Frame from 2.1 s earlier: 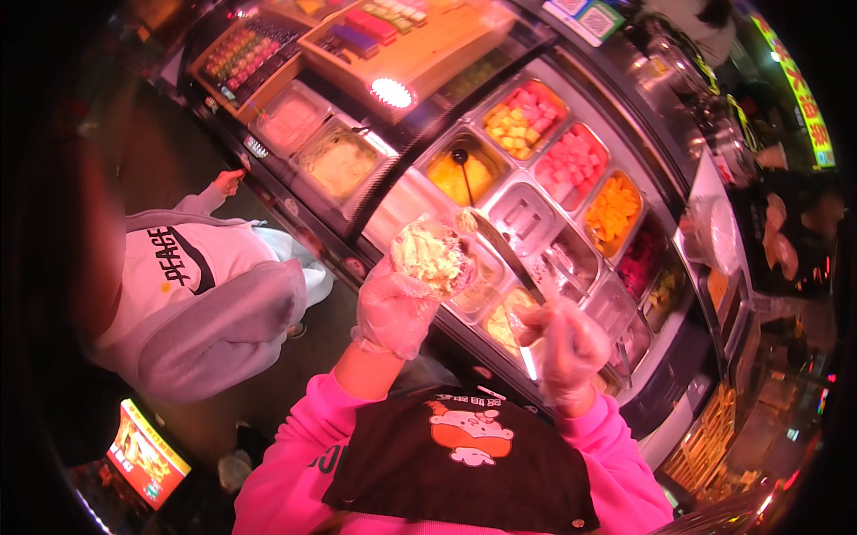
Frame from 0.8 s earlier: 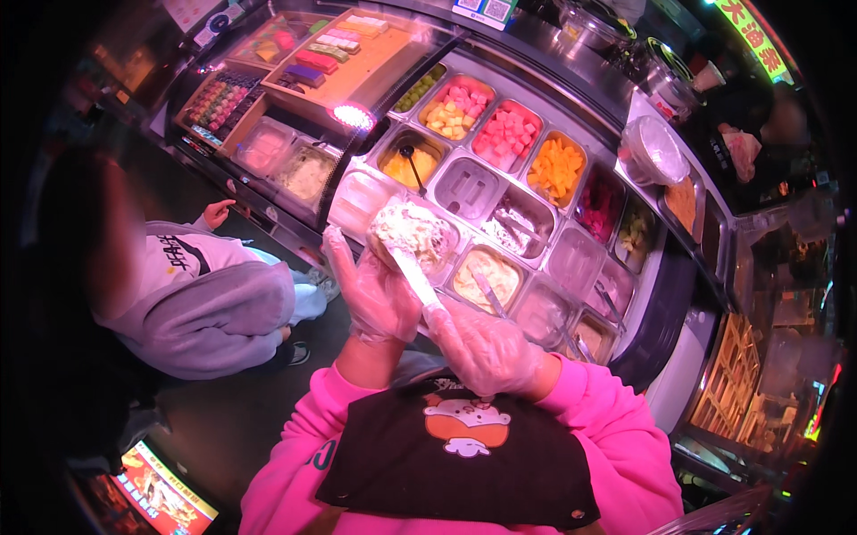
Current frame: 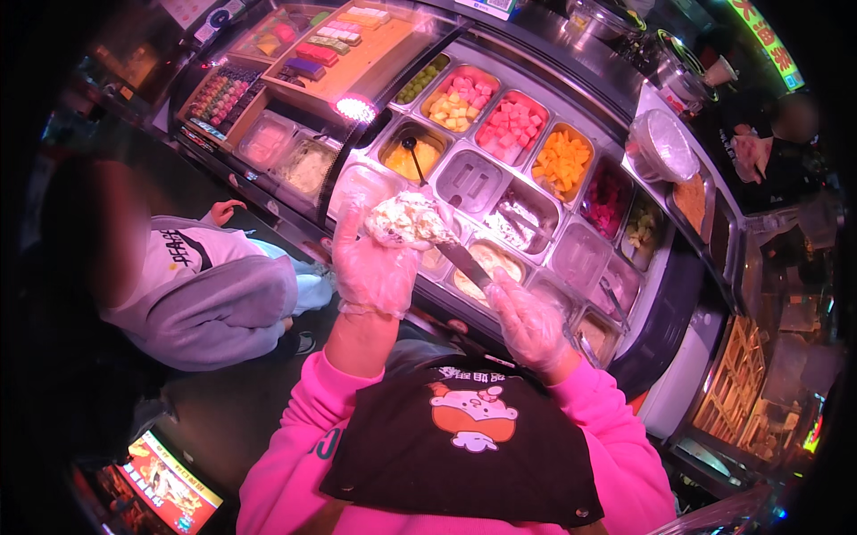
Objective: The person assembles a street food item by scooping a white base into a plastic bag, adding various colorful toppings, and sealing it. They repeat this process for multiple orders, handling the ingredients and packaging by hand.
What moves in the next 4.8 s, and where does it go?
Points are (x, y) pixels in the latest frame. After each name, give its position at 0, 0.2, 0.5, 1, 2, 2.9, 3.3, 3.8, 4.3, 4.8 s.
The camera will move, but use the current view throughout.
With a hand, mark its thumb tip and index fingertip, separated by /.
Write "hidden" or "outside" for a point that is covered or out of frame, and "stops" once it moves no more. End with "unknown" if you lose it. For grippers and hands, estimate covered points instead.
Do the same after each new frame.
cream-filled dessert in plastic wrap: (406, 221) (400, 216) (407, 221) (397, 230) (345, 269) (386, 198) (460, 210) (491, 245) (545, 261) (568, 262)
metal cream spatula: (465, 263) (478, 265) (468, 253) (489, 275) (465, 231) hidden hidden (495, 309) stops
left hand: (348, 200)/(399, 179) (349, 203)/(389, 174) (366, 208)/(402, 182) (446, 255)/(370, 192) (352, 278)/(342, 240) (390, 218)/(385, 171) (472, 227)/(457, 183) (502, 252)/(490, 224) (553, 274)/(543, 240) (567, 250)/(562, 239)
right hand: (507, 304)/(497, 285) (526, 305)/(514, 286) (509, 289)/(494, 269) (528, 298)/(508, 303) (471, 226)/(459, 232) (414, 237)/(417, 200) (480, 244)/(483, 214) (540, 294)/(544, 266) (616, 260)/(620, 257) (611, 255)/(613, 251)

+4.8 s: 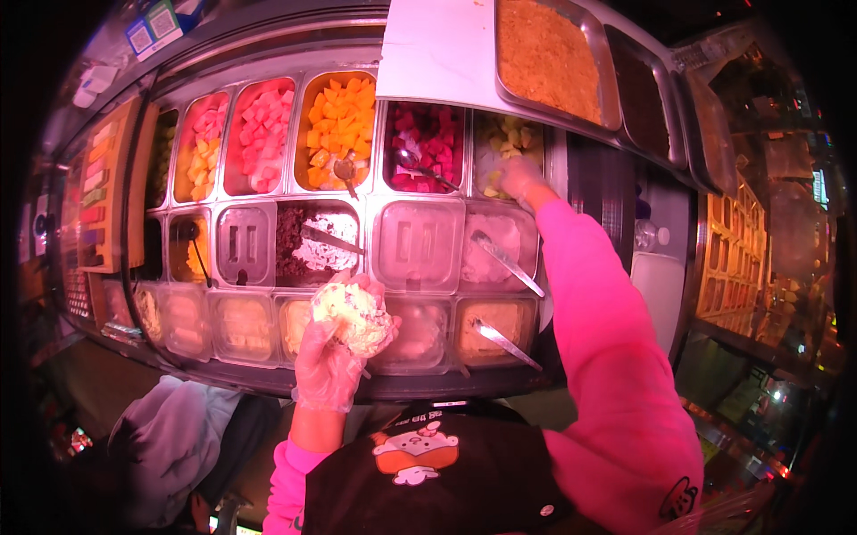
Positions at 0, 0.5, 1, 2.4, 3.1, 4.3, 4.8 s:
cream-filled dessert in plastic wrap: (354, 316) (348, 298) (345, 303) (281, 303) (275, 280) (352, 238) (377, 220)
metal serving spoon: (426, 170) (426, 170) (426, 170) (400, 150) (428, 160) (425, 174) (410, 191)
yellow-green kiwi pieces: hidden hidden (500, 154) (281, 311) (274, 290) (352, 244) (376, 225)
red dragon fruit cube: hidden hidden hidden hidden hidden (409, 167) (376, 194)
left hand: (325, 321)/(344, 273) (297, 279)/(333, 246) (314, 283)/(336, 256) (272, 301)/(270, 262) (280, 293)/(273, 243) (348, 254)/(346, 194) (333, 191)/(365, 170)
right hand: (496, 180)/(499, 170) (496, 147)/(492, 144) (496, 166)/(501, 154) (386, 193)/(405, 187) (437, 153)/(440, 161) (455, 179)/(450, 186) (451, 242)/(456, 217)

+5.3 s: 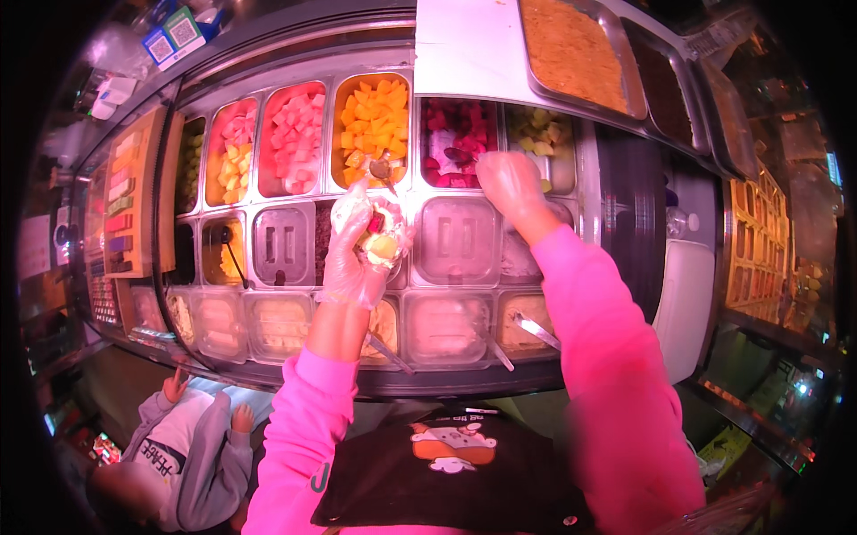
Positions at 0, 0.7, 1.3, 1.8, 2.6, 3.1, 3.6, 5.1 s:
cream-filled dessert in plastic wrap: (380, 234) (358, 227) (425, 178) (324, 311) (269, 313) (306, 217) (365, 158) (295, 201)
metal serving spoon: (461, 156) (463, 144) (491, 154) (449, 154) (449, 154) (449, 154) (449, 154) hidden
metal serving spoon: (383, 173) (383, 173) (383, 172) (383, 171) (386, 172) (382, 168) (352, 126) (374, 155)
yellow-green kiwi pieces: (382, 245) (368, 240) (426, 181) (322, 319) (270, 320) (309, 217) (371, 160) hidden
orange fruit chunks: hidden hidden hidden hidden hidden (368, 163) (346, 138) (288, 189)
left hand: (365, 210)/(360, 183) (348, 205)/(348, 184) (411, 145)/(419, 144) (287, 289)/(315, 265) (234, 283)/(263, 269) (266, 191)/(296, 176) (313, 129)/(351, 119) (262, 178)/(285, 166)
right hand: (482, 165)/(487, 172) (484, 153)/(491, 160) (521, 178)/(522, 188) (394, 178)/(417, 178) (422, 192)/(424, 191) (412, 176)/(408, 181) (407, 179)/(399, 149) (415, 166)/(415, 174)

